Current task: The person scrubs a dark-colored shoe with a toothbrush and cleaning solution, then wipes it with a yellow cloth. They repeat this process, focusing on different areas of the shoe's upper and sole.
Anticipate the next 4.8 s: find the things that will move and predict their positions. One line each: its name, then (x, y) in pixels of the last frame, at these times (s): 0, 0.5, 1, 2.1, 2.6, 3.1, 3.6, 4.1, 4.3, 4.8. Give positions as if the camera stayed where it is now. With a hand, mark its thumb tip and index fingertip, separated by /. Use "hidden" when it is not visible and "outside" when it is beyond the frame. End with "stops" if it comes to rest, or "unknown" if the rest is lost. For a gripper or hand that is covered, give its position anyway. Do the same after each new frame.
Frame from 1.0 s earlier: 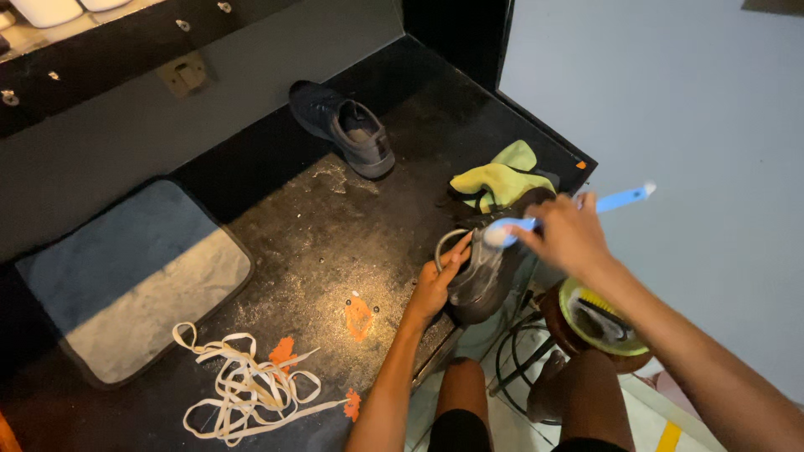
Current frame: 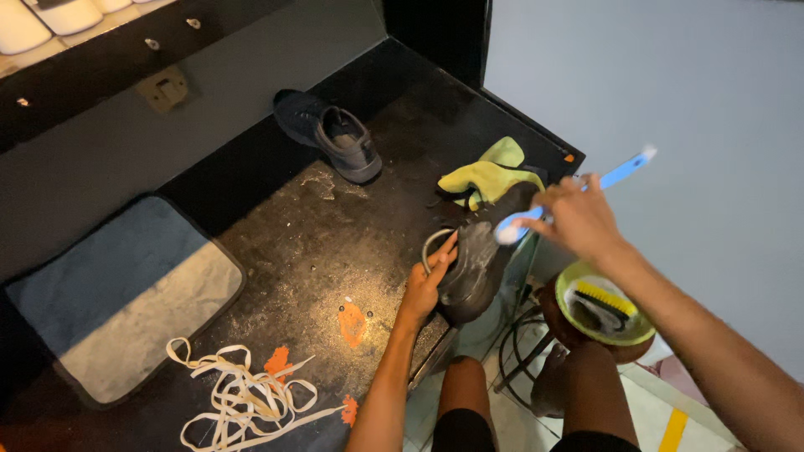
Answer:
dark shoe: (484, 257) (484, 256) (482, 255) (488, 256) (495, 259) (473, 273) (458, 287) (454, 283) (452, 280) (451, 277)
blue toothbrush-style brush: (575, 193) (555, 214) (567, 199) (564, 217) (568, 226) (550, 239) (537, 247) (516, 249) (542, 226) (546, 214)
left hand: (448, 262)/(459, 245) (448, 260)/(459, 241) (447, 260)/(460, 244) (441, 248)/(466, 248) (500, 264)/(499, 264) (464, 274)/(461, 281) (446, 294)/(441, 298) (445, 293)/(426, 299) (440, 287)/(423, 295) (440, 282)/(422, 289)
right hand: (518, 233)/(539, 222) (504, 242)/(521, 237) (508, 225)/(531, 226) (515, 231)/(536, 239) (523, 239)/(541, 246) (512, 249)/(522, 248) (495, 254)/(508, 261) (473, 268)/(485, 269) (493, 240)/(510, 242) (493, 239)/(511, 235)

